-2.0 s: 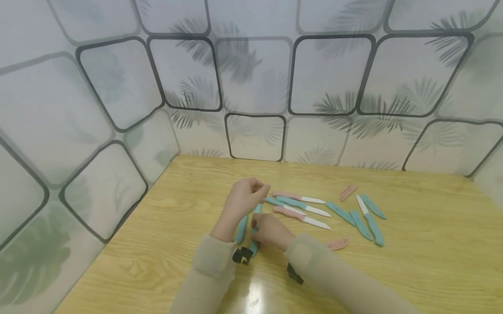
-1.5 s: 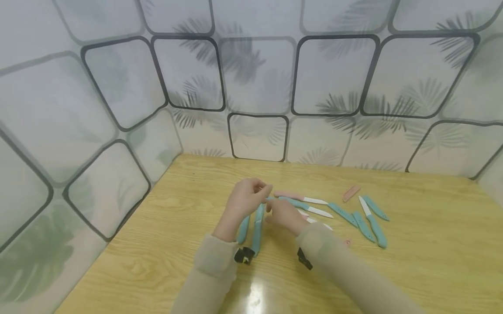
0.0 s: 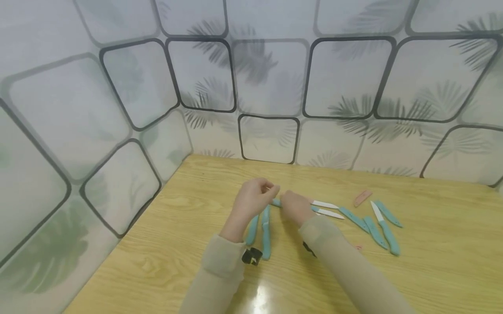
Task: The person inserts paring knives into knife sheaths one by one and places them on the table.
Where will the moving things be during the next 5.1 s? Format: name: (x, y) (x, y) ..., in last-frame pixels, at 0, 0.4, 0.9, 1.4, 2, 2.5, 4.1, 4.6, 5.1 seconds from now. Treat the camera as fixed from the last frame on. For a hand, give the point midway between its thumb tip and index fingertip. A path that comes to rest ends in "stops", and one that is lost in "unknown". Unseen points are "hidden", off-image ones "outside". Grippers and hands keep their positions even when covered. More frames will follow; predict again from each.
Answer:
teal paring knife with white blade: (288, 207) (288, 208) (295, 205) (305, 186) (327, 183) (337, 183) (414, 185) (441, 183) (462, 181)
left hand: (276, 188) (277, 188) (277, 188) (276, 188) (278, 189) (277, 189) (336, 221) (377, 235) (389, 240)
right hand: (285, 206) (287, 205) (290, 215) (303, 190) (329, 179) (336, 190) (394, 193) (403, 191) (407, 189)

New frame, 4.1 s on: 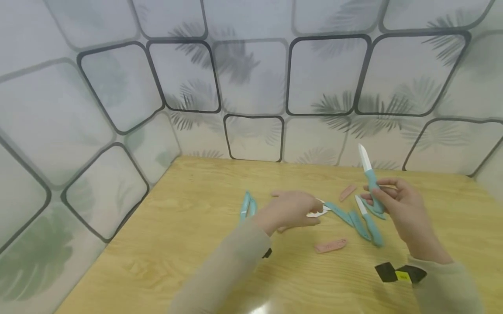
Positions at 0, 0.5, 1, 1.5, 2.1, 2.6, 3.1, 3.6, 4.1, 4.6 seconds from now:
teal paring knife with white blade: (371, 178) (378, 175) (382, 173) (383, 173) (392, 172) (398, 170) (401, 169) (388, 172) (354, 182) (323, 204)
teal knife sheath: (360, 226) (360, 226) hidden hidden hidden hidden hidden (312, 191) (279, 177) (272, 172)
left hand: (319, 216) (358, 228) (371, 232) (370, 234) (372, 238) (368, 240) (376, 234) (311, 177) (264, 168) (256, 166)
right hand: (371, 186) (378, 185) (382, 182) (384, 183) (392, 180) (401, 179) (404, 178) (390, 181) (356, 192) (336, 213)

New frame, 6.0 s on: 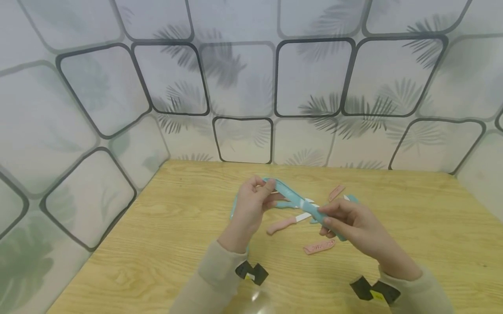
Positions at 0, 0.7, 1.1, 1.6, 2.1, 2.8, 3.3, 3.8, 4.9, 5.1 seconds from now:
teal paring knife with white blade: (310, 208) (309, 208) (298, 219) (276, 223) (263, 230) (257, 229) (257, 225) (252, 221) stops
teal knife sheath: (284, 190) (285, 191) (281, 193) (265, 207) (257, 215) (255, 215) (256, 212) (253, 207) (252, 202) (252, 202)
sheathed teal paring knife: (243, 235) (243, 235) (243, 235) (243, 235) (243, 235) (241, 231) (240, 226) stops
left hand: (272, 184) (272, 184) (270, 179) (258, 184) (249, 239) (244, 254) (242, 246) (241, 244) (257, 211) (260, 213)
right hand: (321, 217) (319, 217) (302, 229) (274, 230) (261, 239) (257, 255) (257, 250) (249, 244) (303, 209) (305, 208)

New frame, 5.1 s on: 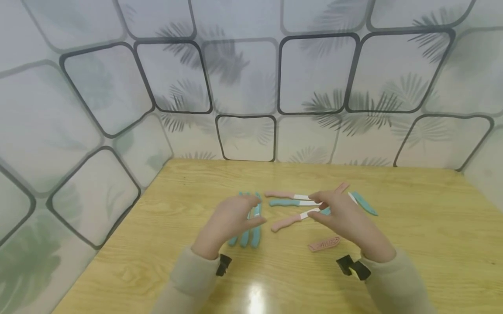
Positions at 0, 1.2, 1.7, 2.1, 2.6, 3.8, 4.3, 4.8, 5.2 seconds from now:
pink knife sheath: (325, 244) (325, 244) (318, 243) (318, 243) (307, 228) (297, 230) (297, 229) (276, 203) (260, 187)
left hand: (264, 211) (271, 218) (272, 218) (272, 219) (276, 222) (295, 233) (295, 232) (276, 207) (260, 193)
right hand: (309, 206) (316, 242) (321, 247) (320, 245) (315, 230) (295, 232) (295, 231) (303, 225) (298, 226)

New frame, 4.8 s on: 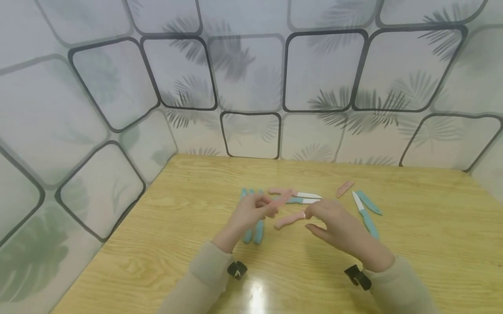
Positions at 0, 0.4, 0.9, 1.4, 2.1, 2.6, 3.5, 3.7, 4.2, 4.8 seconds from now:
pink knife sheath: (281, 201) (266, 184) (265, 184) (262, 184) (263, 185) (258, 173) (255, 171) (256, 172) (257, 172) (268, 179)
pink paring knife with white blade: (301, 215) (301, 215) (301, 215) (297, 218) (307, 216) (325, 212) hidden hidden hidden (277, 214)
left hand: (280, 205) (264, 190) (263, 190) (261, 192) (260, 191) (258, 177) (257, 170) (258, 170) (259, 172) (274, 182)
right hand: (306, 223) (301, 224) (293, 227) (281, 227) (299, 222) (316, 208) (296, 231) (293, 235) (294, 235) (295, 226)

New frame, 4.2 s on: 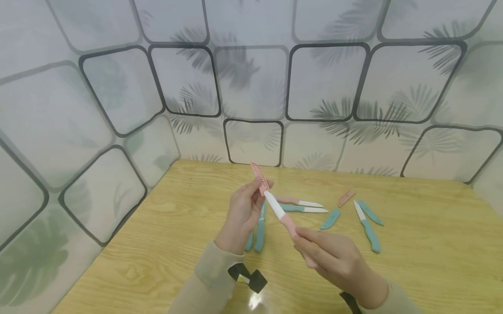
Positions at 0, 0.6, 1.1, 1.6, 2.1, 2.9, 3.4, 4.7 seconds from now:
pink knife sheath: (260, 179) (271, 185) (278, 189) (278, 189) (288, 200) (275, 224) (271, 216) (269, 218)
pink paring knife with white blade: (288, 222) (292, 217) (296, 215) (295, 214) (301, 218) (277, 238) (271, 227) (269, 230)
left hand: (262, 179) (276, 189) (282, 193) (282, 193) (272, 191) (277, 195) (278, 196) (280, 200)
right hand: (297, 242) (298, 233) (300, 230) (301, 227) (300, 225) (277, 248) (271, 245) (267, 241)

